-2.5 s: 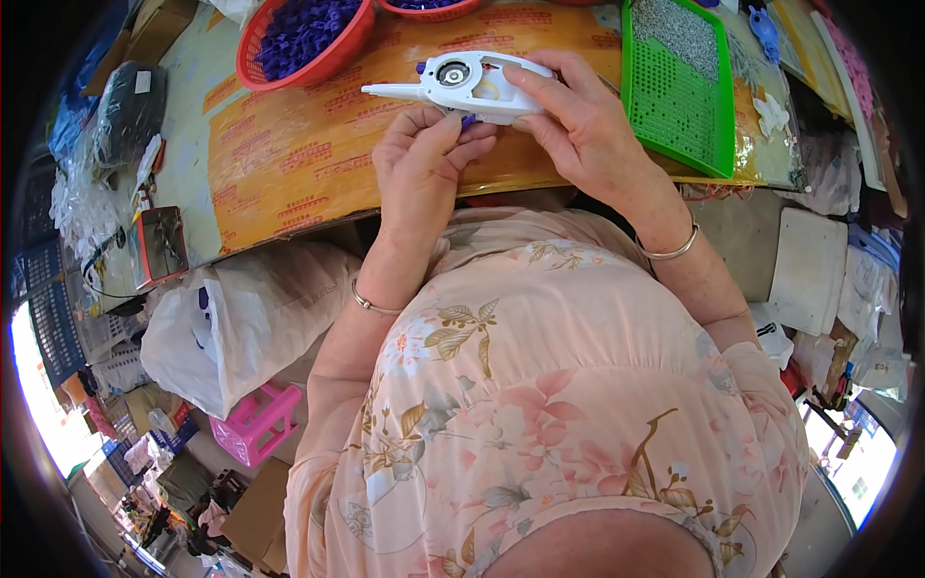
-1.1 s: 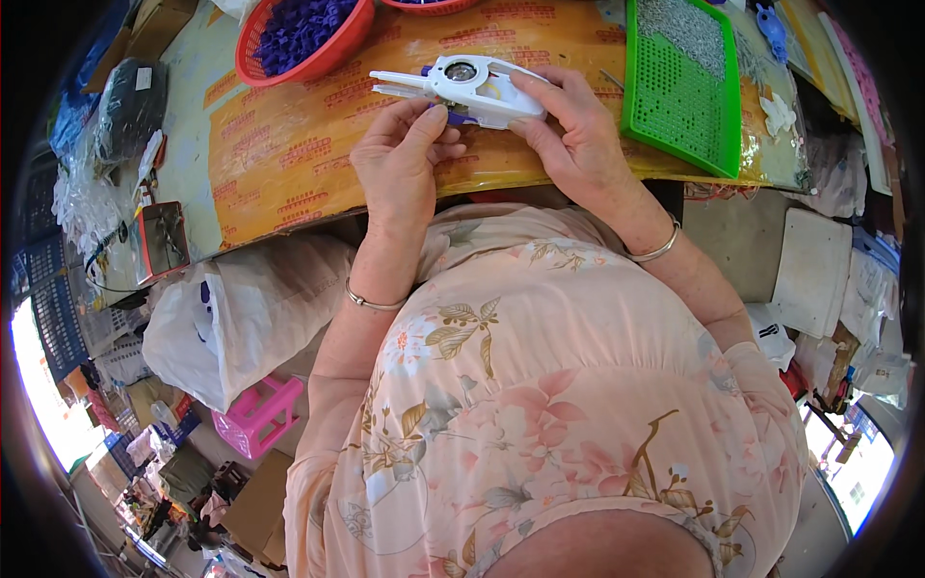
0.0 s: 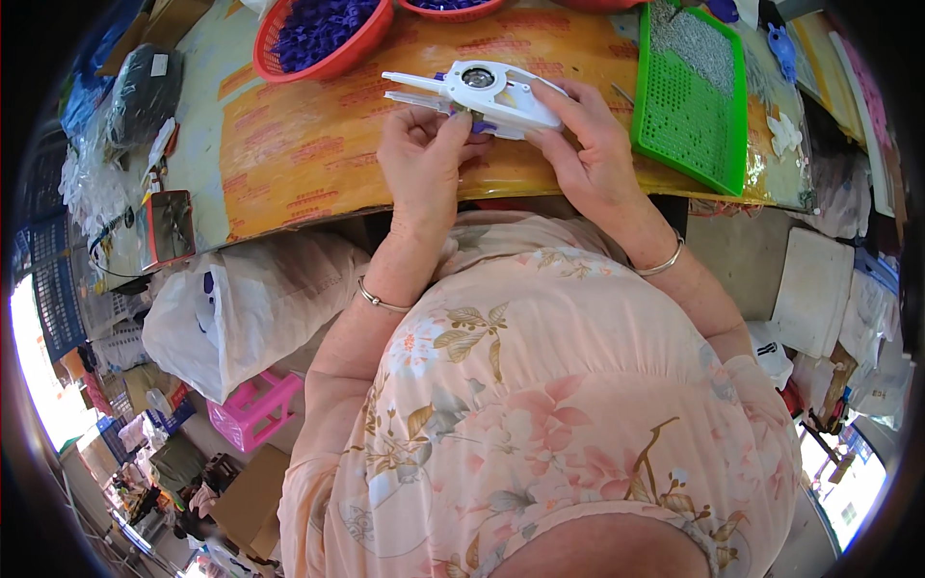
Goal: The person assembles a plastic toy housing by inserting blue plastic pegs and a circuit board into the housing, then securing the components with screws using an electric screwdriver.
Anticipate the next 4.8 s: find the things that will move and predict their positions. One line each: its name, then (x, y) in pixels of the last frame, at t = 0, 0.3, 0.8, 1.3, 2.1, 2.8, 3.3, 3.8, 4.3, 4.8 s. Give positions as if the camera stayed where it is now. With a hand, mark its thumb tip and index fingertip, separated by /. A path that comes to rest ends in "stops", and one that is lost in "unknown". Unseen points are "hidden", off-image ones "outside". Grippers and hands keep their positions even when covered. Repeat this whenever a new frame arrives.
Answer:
white toy walkie-talkie housing with speaker: (494, 97) (498, 97) (495, 96) (493, 103) (493, 107) (495, 112) (495, 116) (495, 118) (488, 122) (489, 128)
left hand: (462, 110)/(444, 108) (464, 116)/(455, 114) (457, 110)/(456, 90) (464, 129)/(469, 98) (467, 140)/(467, 96) (467, 147)/(464, 91) (469, 150)/(459, 79) (472, 155)/(462, 82) (487, 143)/(457, 84) (486, 158)/(454, 90)
right hand: (537, 133)/(535, 89) (543, 137)/(540, 86) (543, 139)/(541, 88) (542, 144)/(535, 96) (551, 146)/(543, 102) (551, 153)/(540, 110) (547, 162)/(536, 117) (552, 159)/(532, 119) (549, 162)/(526, 123) (549, 162)/(543, 102)

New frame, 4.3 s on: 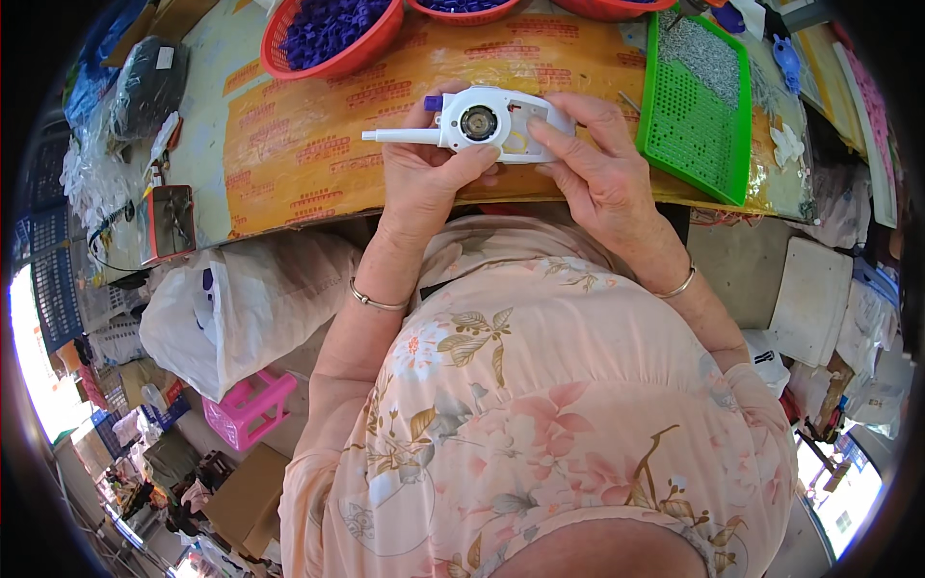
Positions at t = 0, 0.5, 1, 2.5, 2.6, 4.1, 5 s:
white toy walkie-talkie housing with speaker: (496, 126) (497, 132) (485, 140) (512, 125) (519, 129) (518, 94) (503, 168)
left hand: (495, 147)/(466, 86) (493, 162)/(462, 92) (467, 180)/(448, 120) (502, 153)/(502, 106) (507, 159)/(508, 111) (515, 86)/(527, 59) (497, 142)/(509, 134)
right hand: (555, 167)/(534, 128) (555, 168)/(552, 108) (555, 150)/(539, 127) (549, 137)/(553, 85) (550, 135)/(556, 83) (538, 112)/(532, 78) (473, 8)/(472, 7)

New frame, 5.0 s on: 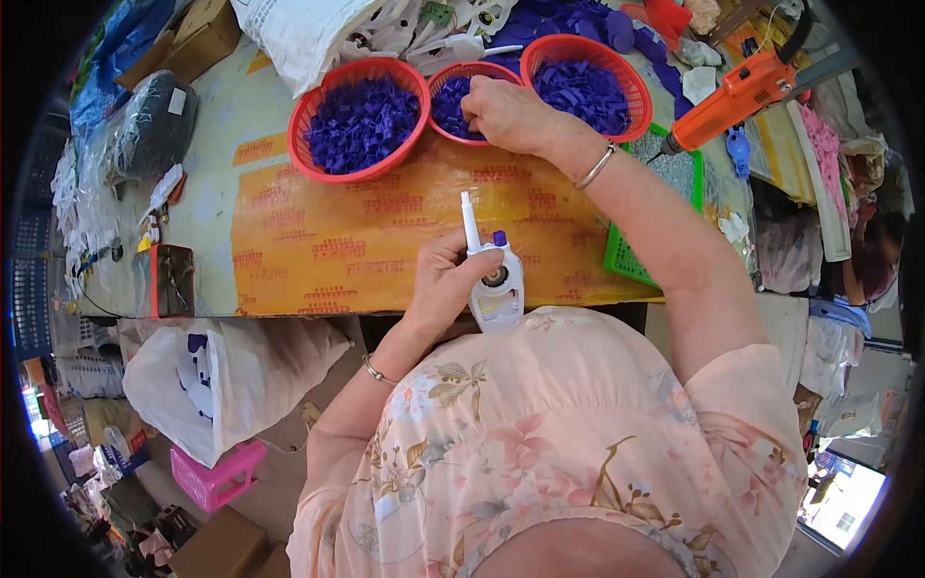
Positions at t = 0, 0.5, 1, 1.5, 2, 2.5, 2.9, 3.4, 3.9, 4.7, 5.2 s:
white toy walkie-talkie housing with speaker: (496, 279) (497, 287) (497, 288) (491, 285) (495, 286) (494, 289) (496, 289) (496, 289) (499, 293) stops
small blue antenna cap: hidden hidden hidden hidden hidden hidden hidden (465, 165) (475, 200) (475, 201) (479, 214)
left hand: (492, 256)/(501, 249) (489, 248)/(501, 249) (489, 240)/(495, 241) (478, 233)/(486, 244) (482, 234)/(487, 247) (487, 237)/(491, 237) (487, 237)/(487, 228) (486, 227)/(490, 231) (485, 220)/(489, 239) (490, 225)/(494, 243) (493, 231)/(496, 246)
right hand: (473, 121)/(472, 119) (469, 96)/(474, 94) (483, 117)/(480, 108) (480, 101)/(467, 97) (455, 93)/(459, 81) (472, 121)/(464, 113) (467, 120)/(468, 115) (469, 168)/(457, 167) (475, 195)/(468, 196) (471, 201)/(468, 205) (476, 208)/(481, 217)

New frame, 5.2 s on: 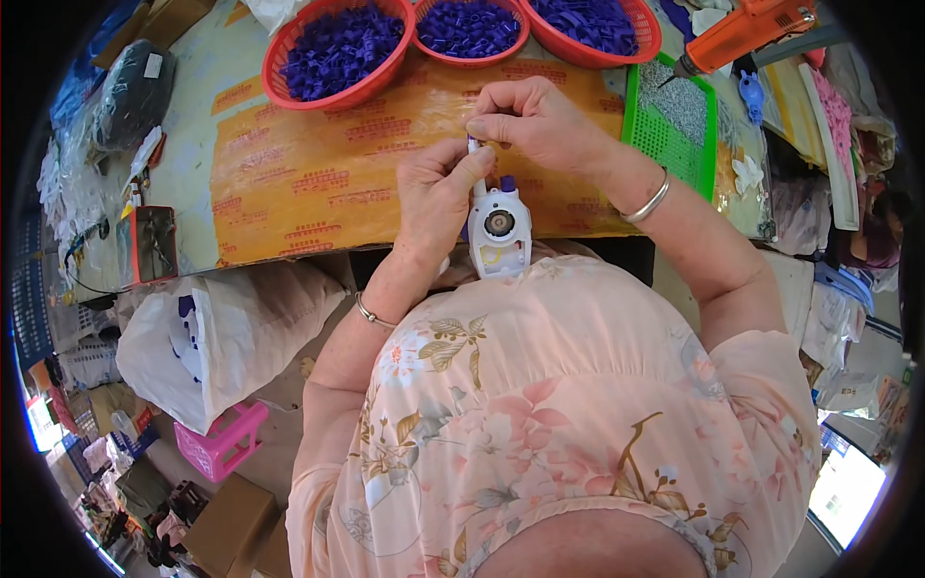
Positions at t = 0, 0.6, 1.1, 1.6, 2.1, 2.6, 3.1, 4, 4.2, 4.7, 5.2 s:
white toy walkie-talkie housing with speaker: (499, 227) (502, 237) (498, 235) (501, 233) (494, 215) (442, 140) (455, 115) (486, 132) (488, 133) (481, 130) (481, 161)
small blue antenna cap: (473, 134) (472, 148) (469, 143) (466, 131) (463, 120) (346, 87) (343, 87) (388, 102) (395, 104) (345, 145) (353, 183)
blue plastic cover plate: hidden hidden hidden hidden hidden hidden (470, 25) (514, 147) (515, 149) (491, 141) (483, 172)
blue plastic cover plate: hidden hidden hidden hidden hidden hidden (512, 82) hidden hidden hidden (574, 200)
left hand: (489, 152)/(493, 169) (491, 163)/(487, 167) (483, 162)/(480, 163) (482, 168)/(490, 174) (495, 203)/(504, 187) (405, 135)/(415, 115) (419, 112)/(424, 85) (448, 123)/(459, 90) (456, 125)/(464, 92) (457, 155)/(447, 92) (457, 204)/(438, 125)
right hand: (469, 127)/(475, 138) (470, 139)/(482, 151) (479, 142)/(489, 144) (473, 143)/(480, 146) (488, 7)/outside outside (505, 41)/(505, 31) (495, 181)/(502, 117) (492, 181)/(502, 116) (507, 167)/(514, 114) (503, 194)/(506, 147)

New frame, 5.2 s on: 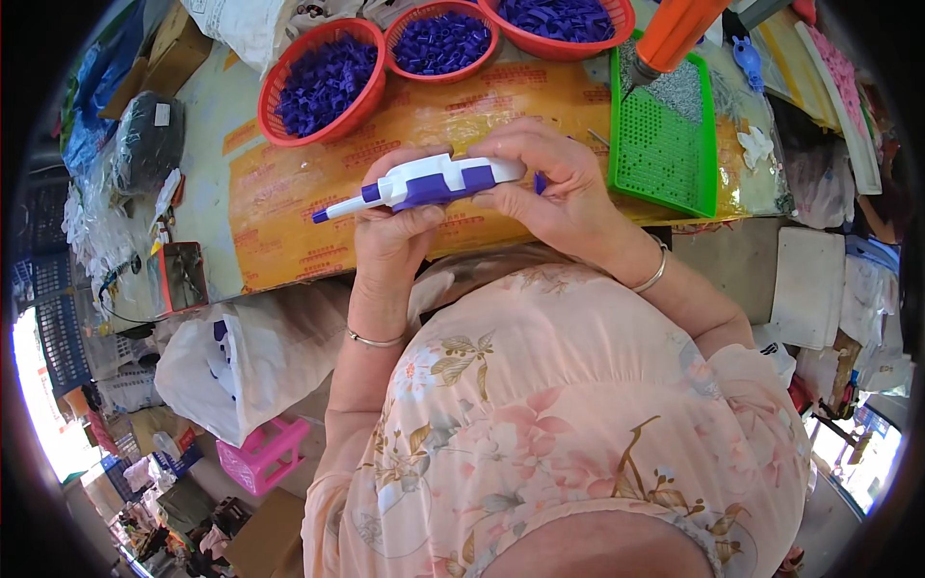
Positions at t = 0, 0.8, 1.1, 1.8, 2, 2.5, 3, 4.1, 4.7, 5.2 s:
white toy walkie-talkie housing with speaker: (437, 178) (479, 139) (487, 145) (418, 189) (248, 230) (231, 223) stops
small blue antenna cap: (319, 217) (478, 28) (562, 50) (251, 124) (206, 152) (217, 170) stops
blue plastic cover plate: (438, 188) (476, 162) (494, 153) (417, 200) (247, 231) (226, 220) stops
blue plastic cover plate: (541, 182) (541, 182) (541, 182) (541, 182) (541, 182) (552, 173) (518, 100) (522, 113) stops
white housing back shell: hidden hidden hidden hidden hidden hidden hidden outside (410, 159) (416, 181)
white housing front frame with speaker: hidden hidden hidden hidden hidden hidden hidden outside (521, 278) (508, 192)
small green circuit board with wires: hidden hidden hidden hidden hidden hidden hidden hidden (497, 185) (505, 165)
left hand: (439, 218)/(418, 145) (488, 197)/(443, 103) (481, 207)/(467, 178) (406, 202)/(391, 154) (233, 224)/(234, 207) (212, 213)/(212, 214) (340, 107)/(327, 94) outside (361, 127)/(437, 104) (385, 152)/(435, 124)
right hand: (486, 203)/(479, 157) (505, 145)/(482, 117) (523, 145)/(498, 118) (511, 164)/(499, 129) (569, 129)/(568, 105) (552, 194)/(546, 136) (531, 95)/(511, 75) (559, 152)/(563, 117) (504, 198)/(474, 177) (525, 158)/(500, 131)

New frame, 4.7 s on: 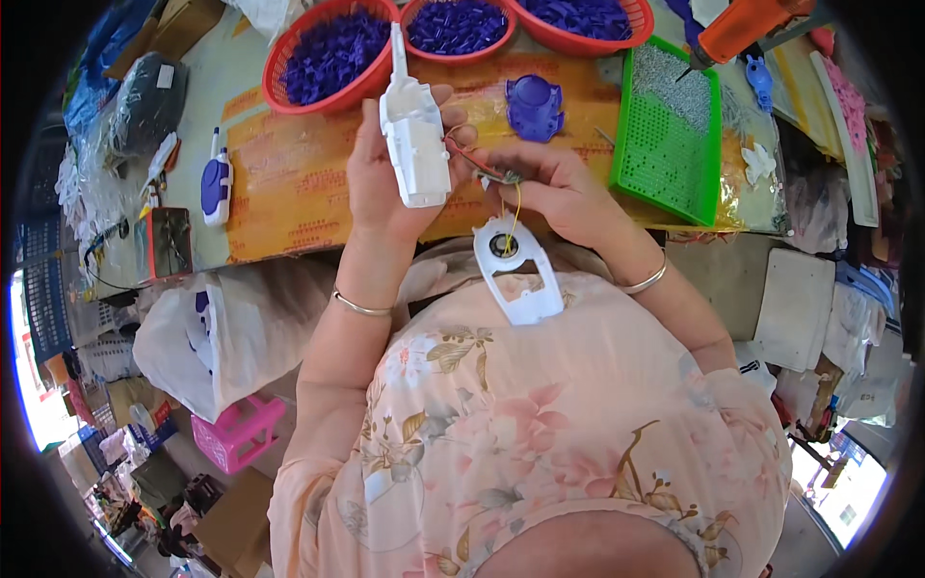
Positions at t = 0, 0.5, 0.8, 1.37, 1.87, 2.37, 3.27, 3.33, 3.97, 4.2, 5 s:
white housing back shell: (413, 140) (417, 164) (452, 169) (456, 167) (467, 205) (444, 205) (467, 233) (471, 236) (478, 237) (482, 234) (486, 234)
white housing front frame with speaker: (516, 270) (508, 182) (512, 189) (503, 183) (493, 183) stops
small green circuit board with wires: (499, 175) (509, 155) (510, 157) (495, 144) (485, 156) (512, 141) (491, 187) (489, 194) (493, 214) stops
left hand: (368, 103)/(447, 87) (389, 130)/(442, 108) (464, 161)/(483, 128) (490, 184)/(485, 139) (474, 188)/(498, 172) (457, 193)/(471, 162) (489, 215)/(492, 193) (490, 216)/(495, 195) (473, 228)/(495, 188) (467, 228)/(495, 188) (475, 232)/(505, 196)
right hand: (505, 189)/(477, 165) (530, 150)/(508, 121) (520, 155)/(505, 129) (511, 153)/(498, 119) (501, 153)/(490, 140) (535, 123)/(528, 113) (510, 176)/(497, 162) (503, 185)/(491, 171) (501, 201)/(494, 197) (503, 201)/(496, 198) (507, 208)/(502, 203)

